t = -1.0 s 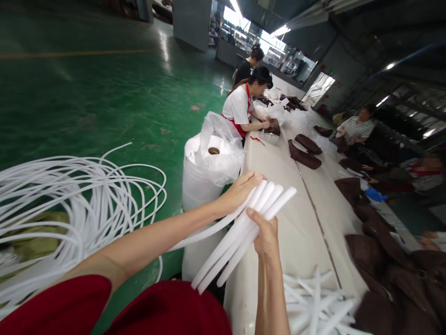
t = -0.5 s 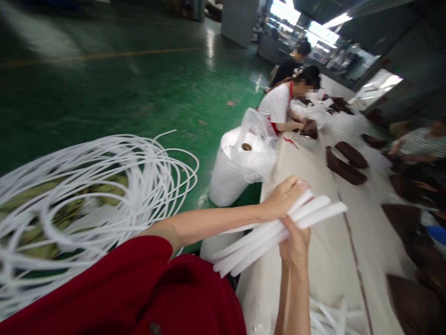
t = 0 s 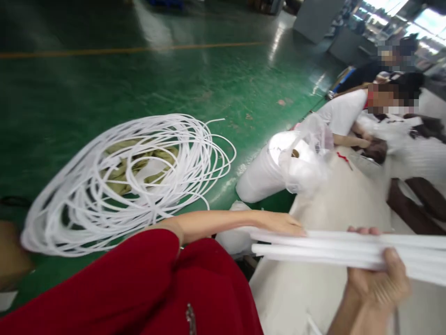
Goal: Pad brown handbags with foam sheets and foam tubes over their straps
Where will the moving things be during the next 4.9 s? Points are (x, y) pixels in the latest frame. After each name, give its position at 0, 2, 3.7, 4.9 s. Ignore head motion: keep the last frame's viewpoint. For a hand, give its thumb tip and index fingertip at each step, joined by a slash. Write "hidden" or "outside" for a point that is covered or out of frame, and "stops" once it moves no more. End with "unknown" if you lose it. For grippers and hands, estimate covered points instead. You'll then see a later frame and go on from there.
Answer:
long white foam tube: (244, 230) (226, 227) (227, 209) (275, 239)
handful of short white foam tubes: (352, 253) (360, 311) (366, 289) (341, 281)
left hand: (310, 238)/(305, 242) (373, 268)/(367, 270) (276, 203)/(270, 208) (314, 259)/(299, 263)
right hand: (386, 252)/(385, 241) (345, 280)/(330, 265) outside/(433, 317) (403, 291)/(381, 284)

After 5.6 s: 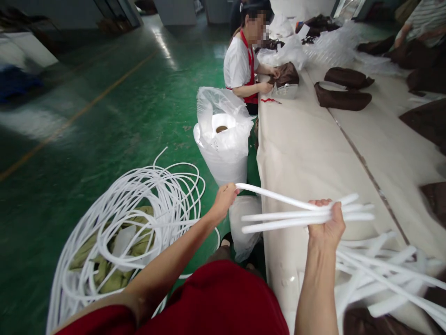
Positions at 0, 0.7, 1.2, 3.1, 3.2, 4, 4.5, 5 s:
long white foam tube: (254, 190) (204, 183) (176, 218) hidden (240, 181) (203, 213) (188, 216) (166, 179)
handful of short white foam tubes: (307, 217) (226, 201) (210, 187) (419, 278) (408, 274) (264, 182) (267, 168) (251, 192)
right hand: (339, 197)/(332, 202) (217, 188)/(218, 187) (198, 179)/(208, 167) (440, 246)/outside (437, 237)/(434, 247) (287, 146)/(275, 157) (300, 125)/(285, 142) (260, 169)/(264, 173)

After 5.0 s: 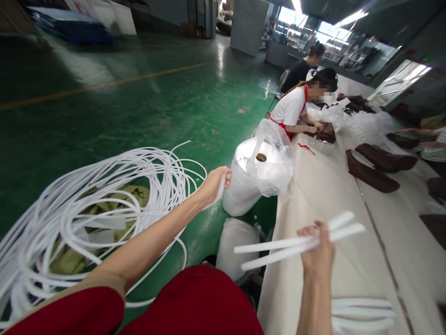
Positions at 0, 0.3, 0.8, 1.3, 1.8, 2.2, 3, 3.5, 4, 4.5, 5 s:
long white foam tube: (220, 192) (243, 199) (230, 209) (246, 234) (303, 254) (254, 228) (251, 249) (244, 253) (249, 219) (262, 237) (239, 242)
handful of short white foam tubes: (300, 245) (245, 224) (318, 245) (408, 272) outside outside (328, 250) (342, 249) (327, 264) (295, 238) (307, 228)
left hand: (226, 167)/(226, 175) (255, 180)/(258, 186) (206, 215)/(198, 215) (283, 239)/(288, 222) (313, 265)/(310, 269) (298, 195)/(293, 203) (338, 253)/(332, 244) (280, 250)/(272, 256) (286, 184)/(283, 188) (326, 195)/(321, 200) (287, 240)/(282, 238)
right hand: (323, 230)/(317, 231) (247, 205)/(245, 200) unknown

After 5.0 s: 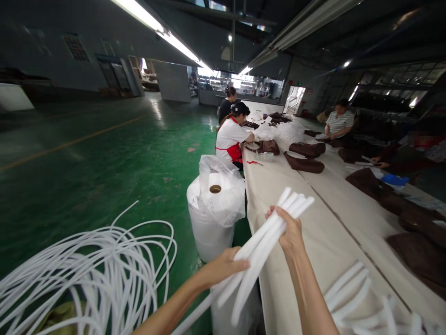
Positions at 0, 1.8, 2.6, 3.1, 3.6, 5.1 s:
long white foam tube: (202, 307) (248, 260) (220, 290) (203, 308) hidden (163, 298)
handful of short white foam tubes: (265, 244) hidden hidden (284, 236) (326, 271) (309, 251)
left hand: (251, 269)/(252, 268) (268, 225)/(271, 231) unknown

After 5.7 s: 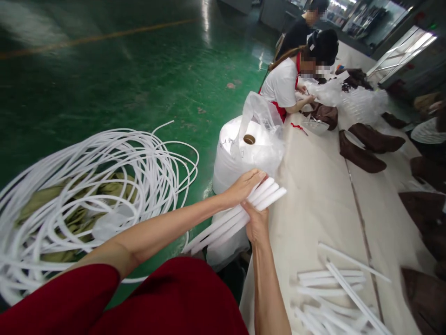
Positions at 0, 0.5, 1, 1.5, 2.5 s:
long white foam tube: (209, 231) (206, 214) (211, 222) (217, 234) (180, 218)
handful of short white foam tubes: (240, 216) (282, 188) (314, 232) (246, 214) (289, 212)
left hand: (267, 174)/(266, 183) (224, 211)/(223, 218) unknown
right hand: (245, 198)/(251, 189) (295, 171)/(298, 172) (319, 222)/(319, 223) (245, 198)/(252, 188) (313, 210)/(316, 215)

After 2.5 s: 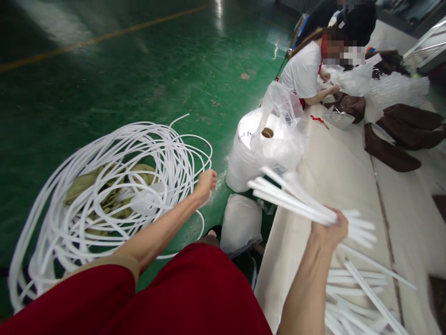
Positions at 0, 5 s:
large bunch of white foam tubes: (355, 302) outside
left hand: (225, 171)/(223, 179) (395, 313)/(372, 299)

